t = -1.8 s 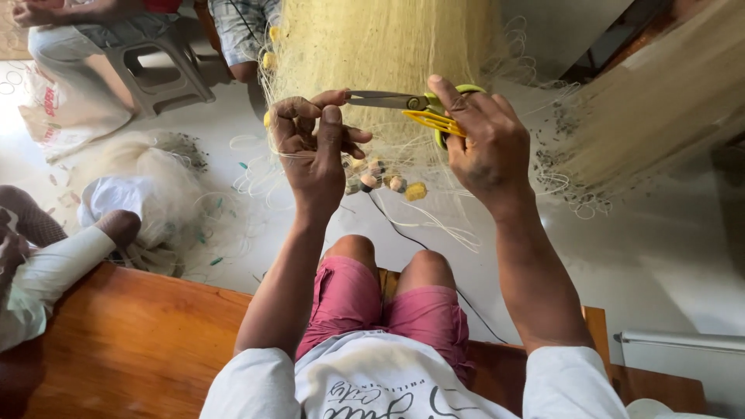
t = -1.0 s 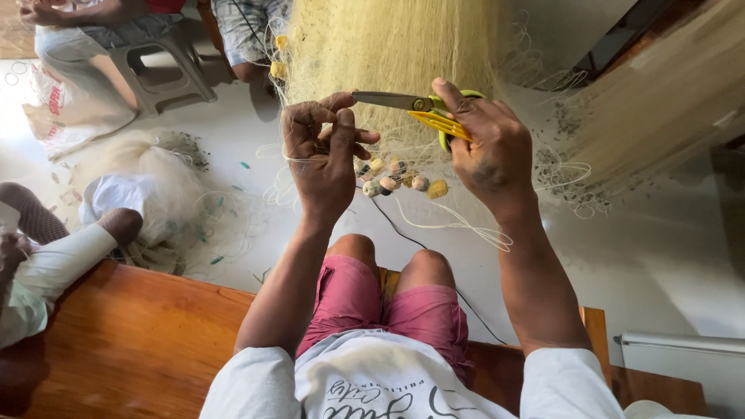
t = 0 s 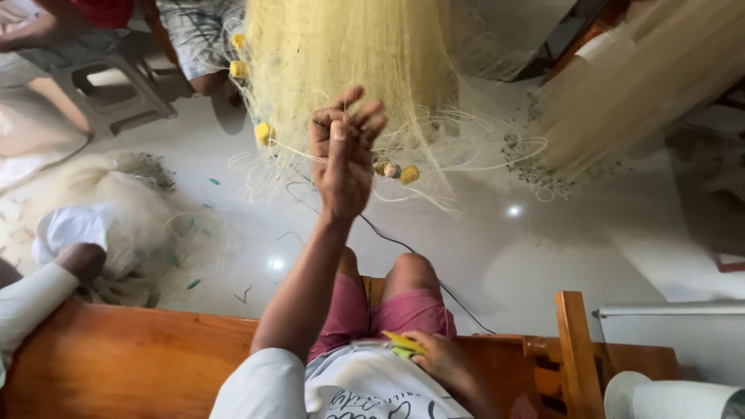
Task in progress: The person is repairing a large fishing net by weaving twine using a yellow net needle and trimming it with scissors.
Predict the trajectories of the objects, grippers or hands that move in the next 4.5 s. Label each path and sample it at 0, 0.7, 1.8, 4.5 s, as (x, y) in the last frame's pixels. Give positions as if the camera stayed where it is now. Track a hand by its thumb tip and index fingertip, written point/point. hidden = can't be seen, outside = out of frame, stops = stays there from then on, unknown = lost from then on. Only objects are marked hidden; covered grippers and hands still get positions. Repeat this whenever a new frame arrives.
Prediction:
yellow net needle: (407, 343) (536, 198) (640, 99) (663, 162)
pale yellow fishing net with floats: (349, 70) (344, 77) (347, 80) (345, 98)
left hand: (341, 127)/(347, 123) (455, 149)/(435, 136) (405, 147)/(381, 142) (382, 140)/(355, 139)
right hand: (414, 359)/(402, 336) (515, 218)/(517, 199) (668, 87)/(629, 71) (712, 112)/(717, 128)

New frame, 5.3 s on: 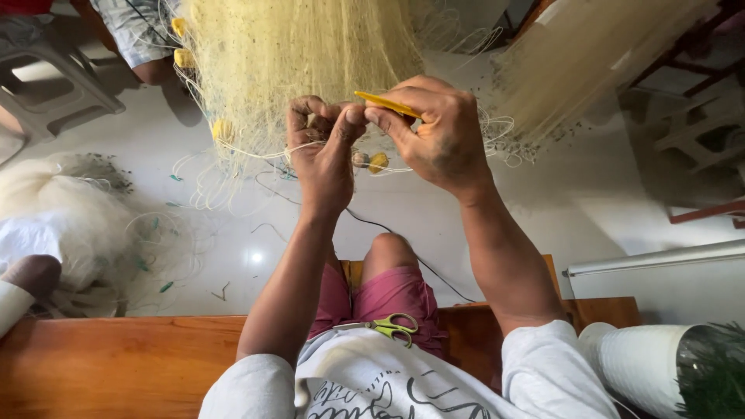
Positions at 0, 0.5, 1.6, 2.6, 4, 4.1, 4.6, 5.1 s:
yellow net needle: (396, 107) (417, 39) (485, 66) (452, 71) (429, 79) (426, 82) (397, 75) (371, 214)
left hand: (353, 112)/(327, 117) (367, 108)/(361, 110) (394, 95)/(398, 101) (397, 95)/(373, 111) (372, 89)/(342, 113) (371, 89)/(342, 113) (375, 86)/(344, 109) (374, 90)/(354, 111)
right hand: (367, 107)/(371, 97) (375, 52)/(373, 65) (431, 80)/(432, 77) (415, 85)/(416, 88) (420, 74)/(416, 62) (414, 77)/(413, 65) (408, 68)/(397, 65) (370, 227)/(353, 221)

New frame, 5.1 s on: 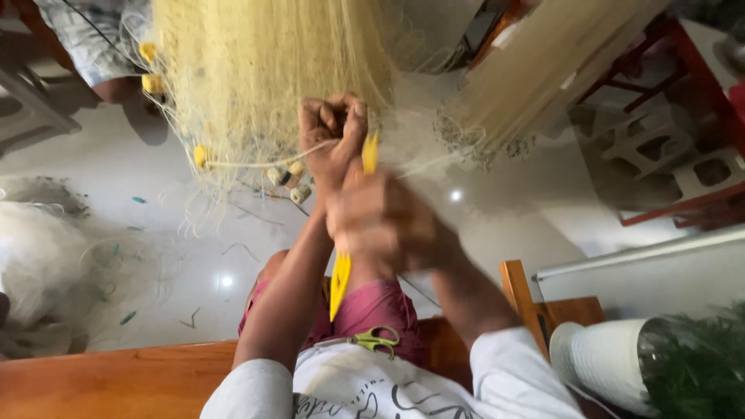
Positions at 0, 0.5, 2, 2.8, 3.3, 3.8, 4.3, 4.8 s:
yellow net needle: (353, 227) (384, 126) (391, 204) (421, 301) (466, 206) (370, 82) (320, 86) (494, 168)
pale yellow fishing net with floats: (277, 72) (277, 79) (283, 84) (272, 71) (261, 75) (261, 69) (256, 71) (265, 76)
left hand: (349, 107)/(330, 127) (361, 102)/(334, 119) (358, 114)/(325, 129) (321, 126)/(304, 140) (289, 101)/(281, 124) (286, 98)/(290, 123) (318, 101)/(311, 128) (292, 99)/(296, 119)
right hand: (352, 239)/(335, 234) (395, 138)/(388, 129) (384, 208)/(390, 229) (408, 285)/(390, 272) (434, 218)/(436, 171) (353, 83)/(354, 69) (317, 97)/(311, 71) (477, 181)/(483, 161)

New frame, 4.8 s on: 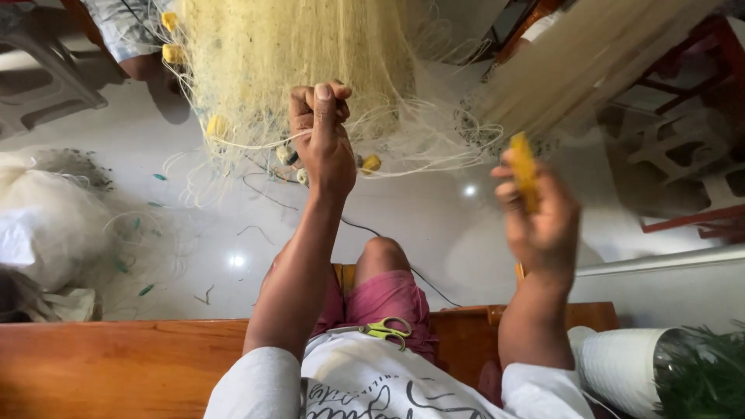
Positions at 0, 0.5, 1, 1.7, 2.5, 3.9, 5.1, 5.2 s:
yellow net needle: (524, 169) (423, 305) (478, 295) (383, 78) (596, 120) (402, 82) (636, 210) (660, 233)
left hand: (322, 89)/(324, 109) (360, 89)/(327, 113) (375, 116)/(335, 122) (306, 84)/(312, 104) (320, 85)/(326, 103) (311, 126)/(319, 122) (369, 127)/(334, 123) (369, 119)/(337, 121)
right hand: (506, 181)/(512, 161) (391, 294)/(389, 292) (451, 286)/(438, 264) (384, 71)/(386, 65) (562, 157)/(551, 135) (404, 70)/(412, 53) (732, 239)/(716, 212) (724, 253)/(675, 254)

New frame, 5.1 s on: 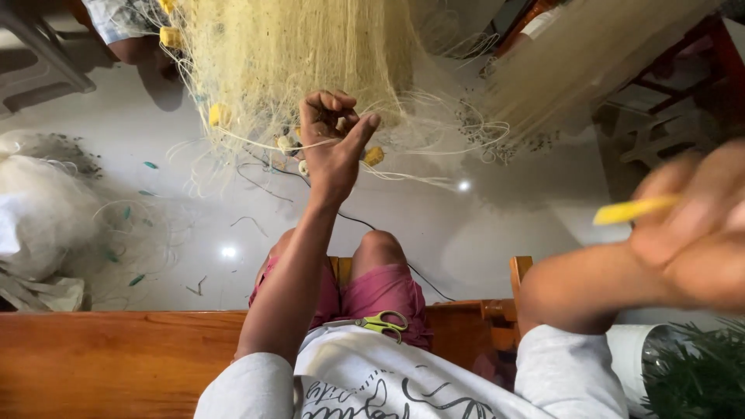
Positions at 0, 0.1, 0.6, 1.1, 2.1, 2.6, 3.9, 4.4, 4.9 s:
yellow net needle: (646, 207) (672, 230) (430, 57) (398, 38) (436, 26) hidden (384, 169) (368, 87) (417, 171)
pale yellow fishing net with floats: (297, 61) (298, 61) (298, 57) (288, 58) (285, 67) (294, 76) (286, 55) (285, 53) (297, 56)
left hand: (372, 117)/(337, 112) (373, 109)/(340, 110) (328, 88)/(331, 105) (342, 106)/(334, 100) (343, 115)/(332, 101) (350, 127)/(341, 109) (286, 94)/(292, 101) (267, 95)/(301, 113) (289, 105)/(344, 121)
right hand: (743, 238)/(728, 210) (741, 252)/(683, 252) (414, 62)/(394, 61) (408, 57)/(392, 35) outside/(488, 50) unknown

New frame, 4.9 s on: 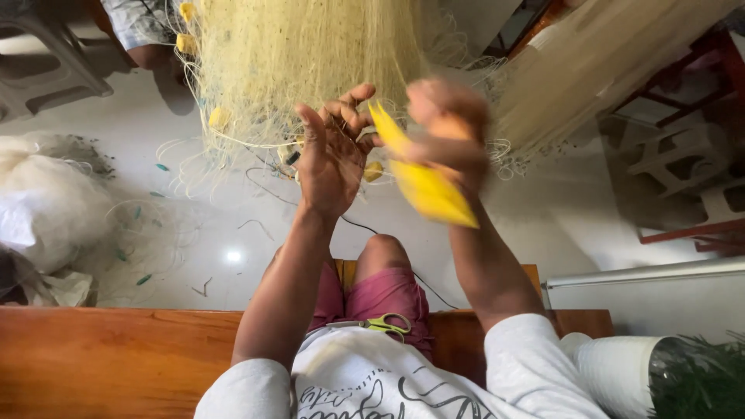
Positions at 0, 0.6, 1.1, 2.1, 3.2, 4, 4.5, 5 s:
yellow net needle: (421, 172) (492, 231) (571, 179) (390, 88) (458, 225) (394, 91) (486, 122) (530, 180)
pale yellow fishing net with floats: (309, 63) (320, 67) (322, 65) (315, 61) (329, 61) (323, 56) (314, 60) (304, 66)
left hand: (300, 109)/(352, 125) (371, 127)/(350, 127) (368, 98)/(337, 114) (356, 124)/(344, 128) (402, 126)/(360, 121) (335, 100)/(352, 101) (349, 109)/(337, 125) (348, 114)/(339, 132)
right hand: (401, 146)/(402, 147) (462, 246)/(440, 221) (512, 166)/(505, 165) (404, 102)/(393, 92) (452, 248)/(440, 222) (402, 100)/(402, 73) (478, 145)/(473, 137) (465, 180)/(455, 164)

